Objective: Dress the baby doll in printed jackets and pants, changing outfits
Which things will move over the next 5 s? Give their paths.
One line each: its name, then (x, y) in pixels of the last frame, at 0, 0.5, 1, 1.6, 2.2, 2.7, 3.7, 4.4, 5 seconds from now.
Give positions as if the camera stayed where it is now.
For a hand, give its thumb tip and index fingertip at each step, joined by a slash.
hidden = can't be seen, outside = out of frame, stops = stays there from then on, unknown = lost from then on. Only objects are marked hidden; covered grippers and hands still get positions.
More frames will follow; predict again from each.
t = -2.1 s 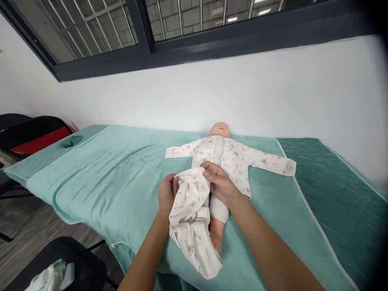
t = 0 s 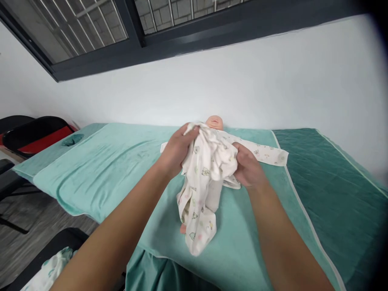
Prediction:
white printed baby pants: (205, 174) (200, 202) (206, 178) (207, 186) (207, 200) (207, 192) (208, 196) (205, 203) (181, 205)
left hand: (204, 126)/(204, 133) (229, 168)/(234, 143) (209, 141)/(202, 143) (212, 148)/(214, 145) (225, 177)/(208, 179) (204, 144)/(211, 140) (216, 165)/(220, 159) (210, 181)/(216, 173) (182, 155)/(196, 154)
right hand: (232, 155)/(226, 155) (216, 152)/(215, 156) (227, 153)/(224, 157) (228, 149)/(222, 144) (222, 150)/(220, 147) (219, 158)/(213, 149) (225, 147)/(216, 142) (218, 157)/(209, 149) (193, 162)/(189, 159)

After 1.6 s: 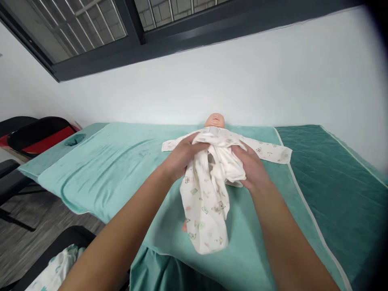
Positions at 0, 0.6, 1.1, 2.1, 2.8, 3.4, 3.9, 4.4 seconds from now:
white printed baby pants: (209, 184) (209, 198) (209, 191) (210, 195) (207, 201) (185, 202) (174, 204) (193, 238)
left hand: (214, 146)/(216, 143) (227, 175)/(210, 178) (206, 142)/(213, 138) (218, 163)/(222, 157) (212, 179)/(218, 171) (184, 154)/(198, 152) (187, 187)/(204, 171) (212, 227)/(216, 218)
right hand: (230, 147)/(224, 142) (224, 148)/(222, 145) (221, 156)/(215, 148) (227, 145)/(218, 140) (220, 155)/(211, 147) (195, 160)/(191, 157) (199, 190)/(195, 168) (209, 237)/(207, 222)

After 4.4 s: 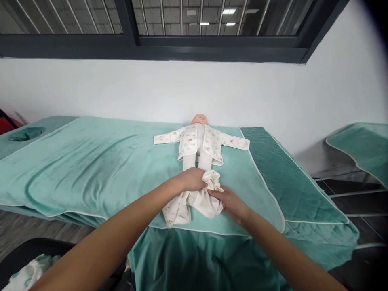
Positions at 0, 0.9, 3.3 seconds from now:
white printed baby pants: (194, 200) (194, 198) (198, 167)
left hand: (208, 187)/(209, 183) (209, 191)/(210, 184) (173, 185)/(172, 184)
right hand: (208, 190)/(204, 186) (213, 183)/(211, 182) unknown

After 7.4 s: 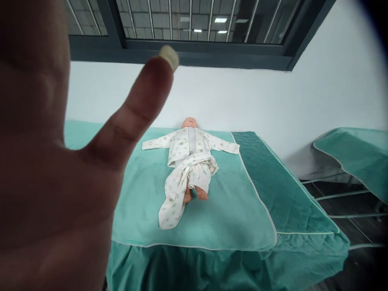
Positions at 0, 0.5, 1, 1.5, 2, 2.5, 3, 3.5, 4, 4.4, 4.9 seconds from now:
white printed baby pants: (187, 179) (187, 179) (187, 179) (184, 188) (184, 187) (190, 195) (186, 187) (185, 189) (190, 186) stops

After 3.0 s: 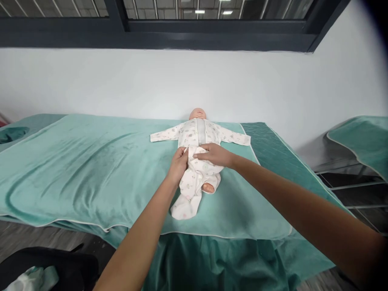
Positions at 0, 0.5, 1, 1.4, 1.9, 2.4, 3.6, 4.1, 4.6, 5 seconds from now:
white printed baby pants: (196, 178) (195, 180) (199, 176) (199, 175) (201, 174) (204, 189) (201, 190) (199, 183) (198, 174) (199, 175)
left hand: (192, 149)/(191, 154) (192, 149)/(190, 151) (198, 160)/(195, 154) (191, 155)/(190, 151) (198, 160)/(196, 154) (193, 186)/(194, 187) (186, 190)/(187, 193) (182, 174)/(182, 175) (181, 155)/(181, 155) (180, 155)/(181, 154)
right hand: (195, 155)/(201, 157) (193, 164)/(192, 160) (194, 152)/(193, 152) (193, 161)/(190, 156) (195, 157)/(191, 154) (197, 170)/(196, 168) (194, 176)/(198, 176) (195, 172)/(192, 170) (195, 160)/(189, 156) (190, 166)/(187, 162)

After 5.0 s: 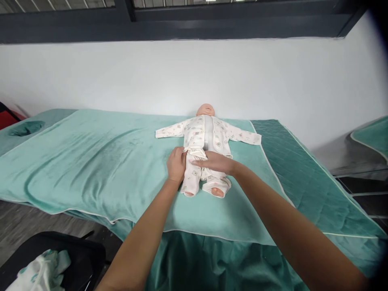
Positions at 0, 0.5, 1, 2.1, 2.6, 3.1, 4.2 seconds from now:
left hand: (184, 152)/(186, 152) (185, 153)/(186, 152) (185, 153)/(185, 151) (179, 148)/(182, 158) (190, 151)/(185, 147) (174, 134)/(175, 138) (164, 150)/(162, 148)
right hand: (195, 164)/(191, 161) (201, 164)/(199, 164) (202, 156)/(198, 156) (210, 155)/(208, 160) (220, 154)/(221, 150) (230, 145)/(230, 148) (256, 158)/(259, 158)

